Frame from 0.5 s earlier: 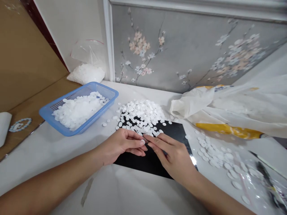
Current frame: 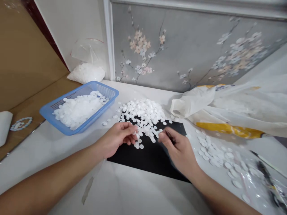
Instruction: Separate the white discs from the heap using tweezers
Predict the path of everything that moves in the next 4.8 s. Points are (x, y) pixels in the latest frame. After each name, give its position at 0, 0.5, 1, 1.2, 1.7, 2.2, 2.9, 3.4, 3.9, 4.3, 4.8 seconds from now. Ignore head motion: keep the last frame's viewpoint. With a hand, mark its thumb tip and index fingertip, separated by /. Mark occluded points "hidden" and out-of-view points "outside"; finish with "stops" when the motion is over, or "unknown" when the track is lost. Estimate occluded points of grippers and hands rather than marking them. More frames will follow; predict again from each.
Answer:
small dark metal tweezers: (169, 137) (156, 143) (159, 140) (156, 147) (161, 140) (147, 154) (152, 143) (149, 143) (147, 141) (154, 136) (150, 140)
white disc: hidden hidden (141, 139) (145, 145) (143, 146) hidden hidden hidden hidden hidden hidden
left hand: (139, 125)/(136, 134) (135, 139)/(138, 142) (144, 140)/(138, 140) (149, 144)/(140, 145) (148, 146)/(139, 145) (133, 121)/(125, 132) (135, 137)/(133, 138) (134, 123)/(137, 132) (132, 136)/(133, 137) (137, 142)/(137, 144) (138, 130)/(139, 137)
right hand: (160, 132)/(156, 135) (149, 141)/(148, 145) (149, 138)/(148, 146) (143, 149)/(147, 153) (149, 142)/(152, 151) (149, 154)/(140, 157) (151, 145)/(149, 146) (150, 144)/(145, 143) (148, 142)/(143, 142) (149, 138)/(150, 139) (143, 138)/(142, 139)

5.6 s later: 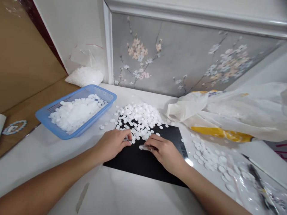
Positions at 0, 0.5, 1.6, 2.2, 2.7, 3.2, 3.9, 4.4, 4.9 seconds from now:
small dark metal tweezers: (149, 148) (156, 141) (154, 143) (151, 141) (149, 145) (163, 131) (169, 182) (165, 164) (166, 158)
left hand: (130, 142)/(130, 143) (135, 140)/(136, 143) (135, 132)/(136, 138) (139, 141)/(140, 136) (132, 137)/(134, 139) (128, 133)/(128, 134) (134, 144)/(133, 145) (120, 124)/(120, 123) (122, 136)/(120, 131)
right hand: (153, 147)/(145, 151) (147, 141)/(149, 145) (149, 143)/(146, 144) (144, 140)/(145, 148) (144, 146)/(143, 147) (160, 130)/(154, 131) (178, 170)/(166, 150) (168, 168)/(159, 149) (164, 144)/(157, 139)

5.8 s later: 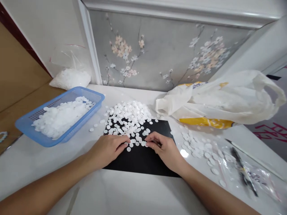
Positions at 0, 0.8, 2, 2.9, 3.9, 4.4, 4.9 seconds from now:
small dark metal tweezers: (156, 143) (153, 149) (158, 141) (155, 142) (152, 149) (150, 149) (148, 154)
left hand: (125, 143)/(129, 145) (126, 142)/(127, 140) (125, 140)/(124, 145) (132, 143)/(135, 148) (128, 141)/(129, 145) (132, 149)/(134, 150) (134, 140)/(142, 161)
right hand: (146, 142)/(146, 144) (143, 148)/(141, 151) (150, 140)/(152, 144) (150, 142)/(150, 147) (147, 148)/(148, 151) (142, 152)/(144, 154) (135, 155)/(132, 155)

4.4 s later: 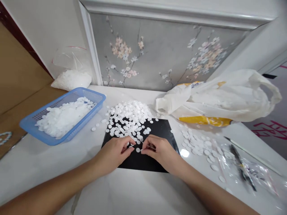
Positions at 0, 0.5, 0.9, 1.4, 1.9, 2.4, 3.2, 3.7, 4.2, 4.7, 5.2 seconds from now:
small dark metal tweezers: (151, 147) (149, 151) (150, 148) (146, 145) (154, 148) (138, 145) (138, 146) (138, 145) (138, 145) (144, 155) (140, 153)
handful of white discs: hidden (129, 159) (121, 153) hidden hidden hidden hidden hidden hidden (108, 135) hidden
white disc: hidden hidden (138, 151) (139, 151) (136, 148) (134, 145) (135, 147) (135, 147) (135, 147) hidden hidden
left hand: (134, 147)/(135, 148) (135, 138)/(144, 158) (131, 133)/(128, 151) (135, 144)/(136, 145) (139, 147)/(136, 151) (137, 145)/(135, 146) (139, 147)/(136, 149) (138, 147)/(136, 149) (138, 146)/(137, 148) (116, 119)/(116, 129) (127, 147)/(128, 146)
right hand: (143, 150)/(145, 152) (136, 152)/(133, 153) (141, 147)/(141, 150) (141, 150)/(140, 150) (142, 145)/(145, 152) (145, 148)/(136, 139) (143, 149)/(137, 141) (143, 150)/(137, 142) (145, 147)/(139, 141) (146, 154)/(134, 150) (139, 151)/(135, 153)

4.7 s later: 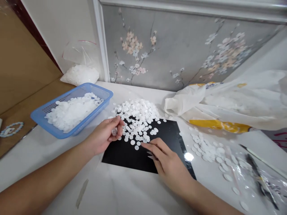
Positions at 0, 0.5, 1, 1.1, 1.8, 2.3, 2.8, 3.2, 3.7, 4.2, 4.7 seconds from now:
small dark metal tweezers: (151, 155) (146, 152) (144, 152) (145, 151) (160, 147) (152, 151) (158, 141) (158, 147) (161, 141) (156, 138) (157, 147)
handful of white discs: (115, 131) hidden hidden hidden hidden hidden hidden hidden hidden (123, 136) (122, 137)
left hand: (124, 116)/(123, 126) (133, 145)/(134, 144) (132, 148)/(135, 145) (133, 149)/(136, 148) (135, 131)/(130, 138) (134, 136)/(128, 140) (133, 141)/(135, 142) (133, 138)/(132, 143) (134, 131)/(128, 138) (132, 129)/(127, 133) (136, 141)/(134, 141)
right hand: (153, 154)/(140, 149) (145, 150)/(141, 152) (143, 150)/(136, 148) (145, 149)/(139, 151) (154, 144)/(148, 144) (155, 149)/(143, 147) (151, 139)/(148, 138) (151, 144)/(152, 149) (154, 138)/(150, 140) (151, 136)/(146, 134) (149, 146)/(149, 148)

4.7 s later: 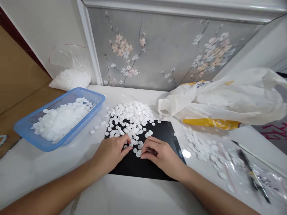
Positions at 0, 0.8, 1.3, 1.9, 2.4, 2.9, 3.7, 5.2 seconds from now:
small dark metal tweezers: (152, 152) (153, 155) (157, 148) (147, 156) (147, 164) (150, 143) (149, 144) (146, 149)
handful of white discs: (115, 145) (114, 147) (117, 146) (122, 155) (126, 163) hidden hidden (123, 148)
left hand: (130, 147)/(128, 147) (125, 137)/(119, 145) (124, 139)/(124, 145) (124, 147)/(125, 149) (133, 158)/(131, 158) (130, 138)/(128, 148) (129, 144)/(129, 148) (127, 148)/(129, 148)
right hand: (143, 151)/(143, 154) (148, 152)/(142, 155) (148, 147)/(152, 154) (149, 157)/(144, 157) (144, 158)/(138, 165) (144, 142)/(143, 143) (144, 144)/(141, 142) (140, 152)/(140, 150)

